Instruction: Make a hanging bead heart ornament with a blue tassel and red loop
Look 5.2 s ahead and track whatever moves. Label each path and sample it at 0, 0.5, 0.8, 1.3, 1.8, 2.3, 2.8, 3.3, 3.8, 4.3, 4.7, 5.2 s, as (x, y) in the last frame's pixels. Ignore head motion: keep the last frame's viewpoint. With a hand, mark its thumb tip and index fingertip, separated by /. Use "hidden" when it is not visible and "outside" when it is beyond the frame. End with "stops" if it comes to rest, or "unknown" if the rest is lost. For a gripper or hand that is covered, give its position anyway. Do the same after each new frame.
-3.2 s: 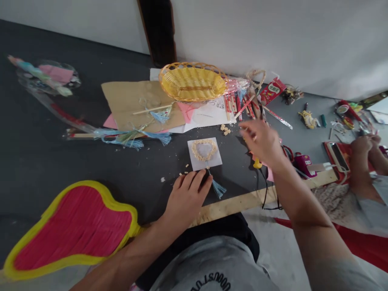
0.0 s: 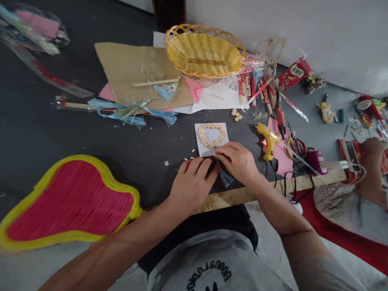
bead heart with blue tassel: (212, 135) (212, 135) (212, 135) (212, 135) (212, 135) (213, 135) (215, 134) (219, 135) (211, 133) stops
left hand: (210, 175)/(218, 166) (210, 174)/(219, 166) (210, 174)/(218, 166) (210, 175)/(219, 166) (198, 163)/(206, 156) (208, 127)/(205, 123) (209, 125)/(208, 124) (214, 128)/(213, 122) (206, 125)/(206, 119) (201, 127)/(202, 123) (185, 158)/(186, 157) (191, 156)/(190, 160)
right hand: (217, 153)/(215, 156) (218, 154)/(214, 156) (219, 153)/(215, 156) (225, 153)/(220, 153) (222, 180)/(225, 181) (226, 181)/(225, 181) (227, 180)/(224, 180) (222, 182)/(225, 178) (226, 175)/(226, 178) (224, 181)/(230, 184) (237, 172)/(235, 175) (268, 161)/(270, 158)

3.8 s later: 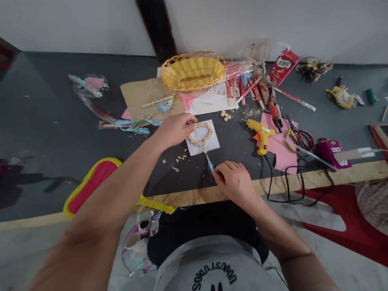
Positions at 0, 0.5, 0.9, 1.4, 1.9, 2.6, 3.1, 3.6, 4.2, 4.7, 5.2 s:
yellow hot glue gun: (261, 133) (261, 133) (261, 133) (261, 133) (262, 131) (261, 140) (232, 158) (231, 159) (232, 161) (232, 161) (243, 153)
small wooden bead: hidden hidden hidden (185, 150) (191, 156) (196, 156) (196, 155) (196, 156) (196, 157) (196, 158) (197, 148)
left hand: (194, 128)/(196, 123) (188, 129)/(192, 127) (177, 156)/(180, 157) (181, 154)/(182, 158) (188, 156)/(190, 157) (196, 157)/(195, 156) (197, 157)/(195, 153) (197, 157)/(195, 156) (198, 158)/(196, 157) (198, 158)/(197, 157) (195, 151)/(196, 150)
right hand: (216, 171)/(218, 174) (212, 176)/(220, 179) (223, 166)/(223, 170) (259, 155)/(263, 153) (258, 144)/(266, 151) (253, 159)/(254, 148) (234, 169)/(229, 164) (233, 172)/(229, 165) (233, 173)/(228, 168) (233, 173)/(229, 169) unknown

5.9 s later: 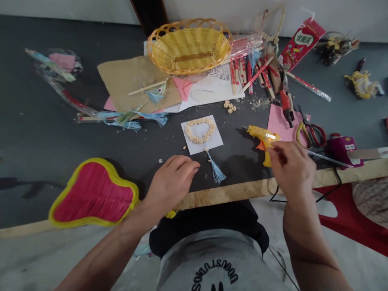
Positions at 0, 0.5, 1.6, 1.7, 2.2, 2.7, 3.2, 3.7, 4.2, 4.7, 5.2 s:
small wooden bead: (268, 146) (208, 159) (207, 149) (206, 149) (206, 150) (206, 150) (205, 150) hidden hidden hidden hidden
left hand: (195, 167)/(198, 167) (193, 179)/(200, 179) (204, 182)/(210, 179) (204, 182)/(210, 179) (203, 183)/(211, 179) (204, 183)/(211, 179) (203, 183)/(210, 178) (192, 167)/(204, 157) (195, 164)/(204, 156) (184, 154)/(183, 139) (193, 140)/(171, 125)
right hand: (265, 150)/(264, 148) (214, 163)/(210, 163) (209, 150)/(210, 152) (208, 150)/(210, 152) (207, 151)/(208, 152) (207, 151)/(207, 151) (210, 149)/(207, 149) (216, 166)/(219, 170) (212, 154)/(216, 159) (209, 145)/(213, 151) (205, 153)/(212, 158)

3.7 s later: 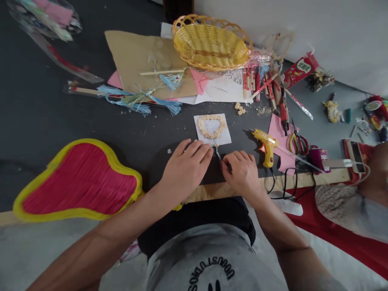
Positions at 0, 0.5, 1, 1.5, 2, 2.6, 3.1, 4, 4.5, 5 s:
bead heart with blue tassel: (212, 126) (212, 126) (213, 126) (214, 125) (217, 132) (214, 136) (214, 136) (214, 139) (217, 139) (215, 143)
small white paper square: (213, 130) (213, 130) (214, 130) (214, 129) (216, 136) (212, 143) (211, 144) (208, 148) (211, 149) (212, 154)
left hand: (205, 160)/(215, 152) (206, 158)/(214, 151) (201, 145)/(199, 131) (212, 134)/(185, 116) (220, 139)/(193, 111) (230, 149)/(207, 116) (223, 152)/(212, 122) (215, 161)/(213, 122) (213, 159)/(213, 119) (220, 153)/(205, 116)
right hand: (223, 162)/(225, 165) (226, 149)/(227, 154) (230, 139)/(229, 147) (232, 146)/(231, 152) (237, 146)/(242, 142) (231, 152)/(232, 155) (230, 156)/(229, 160) (221, 153)/(220, 149) (225, 150)/(225, 150) (224, 155)/(224, 155)

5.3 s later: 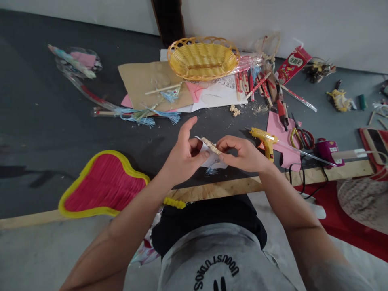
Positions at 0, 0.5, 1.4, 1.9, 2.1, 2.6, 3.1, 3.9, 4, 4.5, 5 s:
bead heart with blue tassel: (212, 146) (219, 140) (217, 136) (216, 132) (215, 133) (215, 134) (216, 137) (216, 143) (216, 143) (213, 137) (214, 141)
small white paper square: (211, 156) (211, 150) (211, 144) (211, 141) (211, 131) (212, 138) (215, 133) (209, 138) (210, 143) (209, 130) (205, 131)
left hand: (212, 153)/(198, 118) (209, 149)/(197, 115) (215, 140)/(197, 109) (209, 135)/(202, 126) (209, 132)/(198, 126) (209, 144)/(199, 126) (215, 145)/(202, 128) (214, 147)/(207, 132) (215, 148)/(208, 132) (208, 143)/(193, 124) (209, 147)/(198, 131)
right hand: (219, 155)/(220, 156) (223, 148)/(222, 148) (215, 144)/(218, 141) (215, 147)/(217, 142) (213, 150)/(213, 146) (210, 152)/(213, 151) (215, 152)/(216, 154) (215, 151)/(215, 151) (215, 151)/(215, 151) (212, 153)/(213, 150) (213, 148)/(213, 149)

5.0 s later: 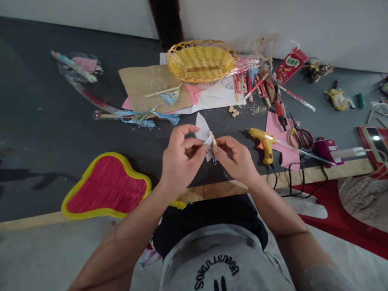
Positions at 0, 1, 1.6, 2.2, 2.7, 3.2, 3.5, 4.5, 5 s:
bead heart with blue tassel: (213, 142) (211, 138) (217, 134) (219, 132) (220, 134) (217, 136) (220, 140) (218, 141) (221, 140)
small white paper square: (204, 133) (205, 133) (214, 130) (214, 128) (214, 129) (208, 130) (208, 133) (208, 130) (203, 124)
left hand: (209, 147)/(197, 133) (208, 142)/(192, 128) (206, 149)/(199, 131) (208, 148)/(202, 127) (209, 148)/(201, 133) (213, 146)/(201, 131) (208, 143)/(198, 127) (207, 138)/(204, 135) (199, 134)/(188, 116)
right hand: (212, 149)/(212, 150) (213, 154)/(213, 155) (212, 148)/(215, 151) (214, 145)/(215, 147) (216, 143)/(217, 148) (215, 145)/(217, 147) (220, 139)/(221, 146) (214, 140)/(216, 147) (225, 136)/(224, 143)

